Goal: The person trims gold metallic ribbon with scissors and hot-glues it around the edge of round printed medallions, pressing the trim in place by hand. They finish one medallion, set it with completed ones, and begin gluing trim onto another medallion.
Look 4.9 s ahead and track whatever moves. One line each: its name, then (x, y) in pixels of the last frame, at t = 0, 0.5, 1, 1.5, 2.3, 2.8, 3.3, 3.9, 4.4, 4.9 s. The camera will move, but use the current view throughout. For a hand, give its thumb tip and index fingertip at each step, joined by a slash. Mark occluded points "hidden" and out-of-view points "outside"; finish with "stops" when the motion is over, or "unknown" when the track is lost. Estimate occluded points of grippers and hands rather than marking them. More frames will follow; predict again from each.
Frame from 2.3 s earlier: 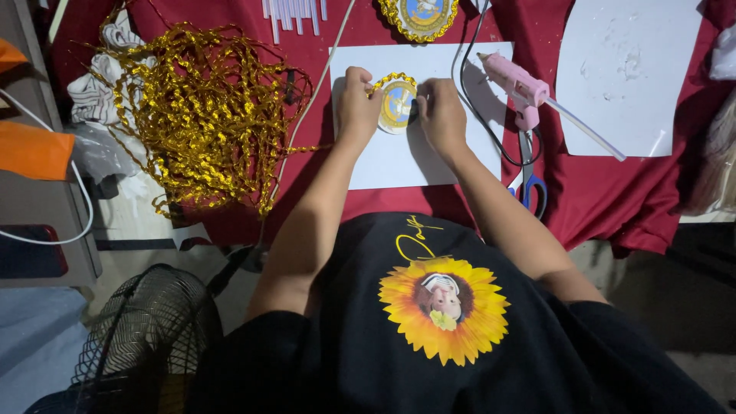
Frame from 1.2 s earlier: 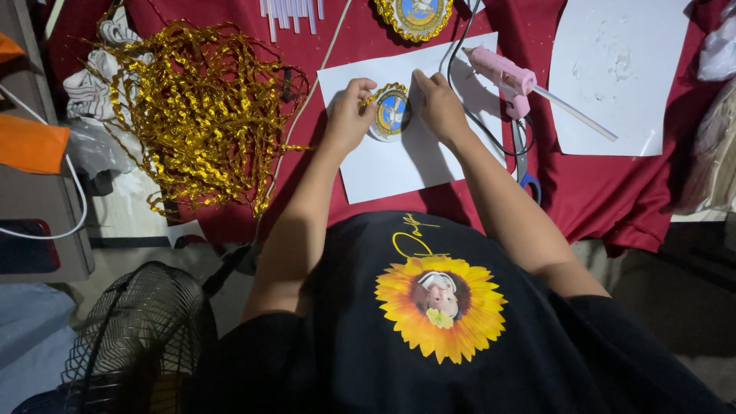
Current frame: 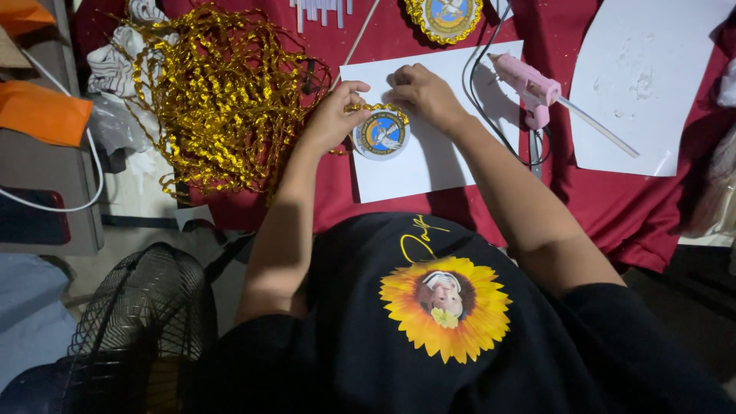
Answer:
round printed medallion: (381, 132) (364, 134) (375, 130) (395, 134) (400, 138) (401, 139) (402, 135) (398, 137) (406, 138) (382, 138)
gold metallic ribbon strand: (357, 108) (341, 109) (354, 102) (386, 103) (384, 105) (387, 106) (387, 103) (387, 106) (404, 105) (386, 110)
left hand: (370, 115)/(369, 91) (353, 115)/(353, 95) (366, 108)/(367, 85) (391, 103)/(387, 99) (393, 103)/(387, 99) (393, 105)/(391, 103) (393, 105)/(388, 103) (395, 106)/(391, 105) (410, 106)/(407, 97) (384, 115)/(382, 107)
right hand: (394, 104)/(380, 91) (468, 24)/(467, 29) (459, 109)/(449, 92) (410, 108)/(406, 111) (405, 107)/(403, 110) (407, 108)/(402, 110) (412, 101)/(405, 105) (466, 79)/(465, 95) (419, 115)/(416, 115) (457, 94)/(453, 99)

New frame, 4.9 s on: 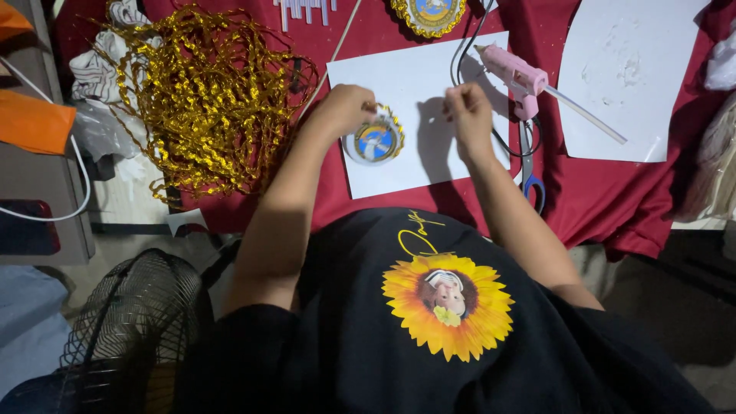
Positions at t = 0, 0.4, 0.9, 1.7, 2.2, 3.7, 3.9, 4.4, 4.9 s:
round printed medallion: (375, 138) (375, 150) (367, 157) (393, 116) (391, 119) (395, 91) stops
pink hot glue gun: (516, 72) (516, 72) (516, 72) (516, 72) (516, 72) (516, 72) (517, 70) (527, 53) (612, 95)
gold metallic ribbon strand: (378, 109) (378, 124) (376, 134) (413, 103) (403, 115) (321, 125) stops
left hand: (376, 114)/(374, 106) (373, 129)/(376, 123) (363, 127)/(366, 130) (401, 84)/(406, 85) (400, 108)/(402, 103) stops
right hand: (449, 92)/(446, 96) (408, 125)/(397, 105) (410, 155)/(402, 130) (407, 158)/(397, 140) (404, 156)/(396, 135) (515, 116)/(522, 115) (508, 96)/(518, 75) (507, 75)/(522, 66) (605, 108)/(586, 101)

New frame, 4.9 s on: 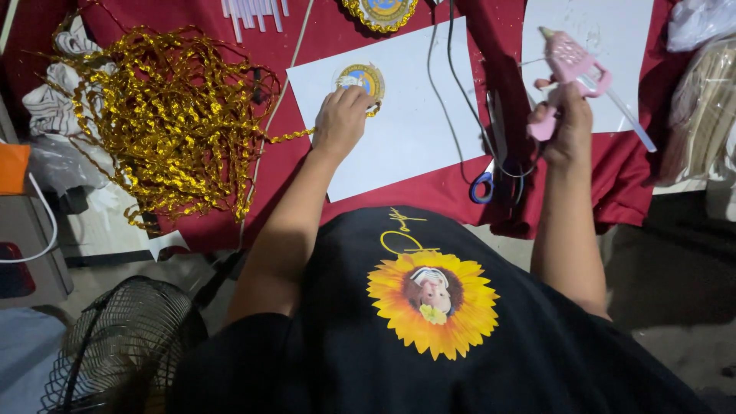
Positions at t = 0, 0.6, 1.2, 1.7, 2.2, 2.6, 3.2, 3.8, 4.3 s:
pink hot glue gun: (572, 69) (495, 97) (430, 86) (423, 80) (420, 79) (421, 77) (422, 78) (426, 73) (431, 67)
right hand: (573, 82)/(555, 78) (491, 120)/(487, 113) (434, 96)/(441, 106) (426, 91)/(432, 94) (425, 90)/(428, 94) (426, 87)/(433, 92) (423, 89)/(429, 93) (428, 83)/(434, 88) (432, 76)/(440, 85)

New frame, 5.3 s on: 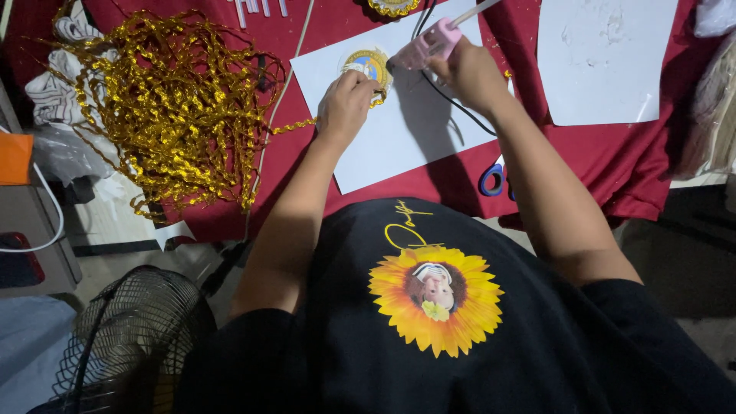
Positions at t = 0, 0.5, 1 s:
pink hot glue gun: (430, 47) (515, 47) (504, 50)
right hand: (435, 62)/(444, 61) (504, 69)/(505, 64) (539, 106)/(546, 110)

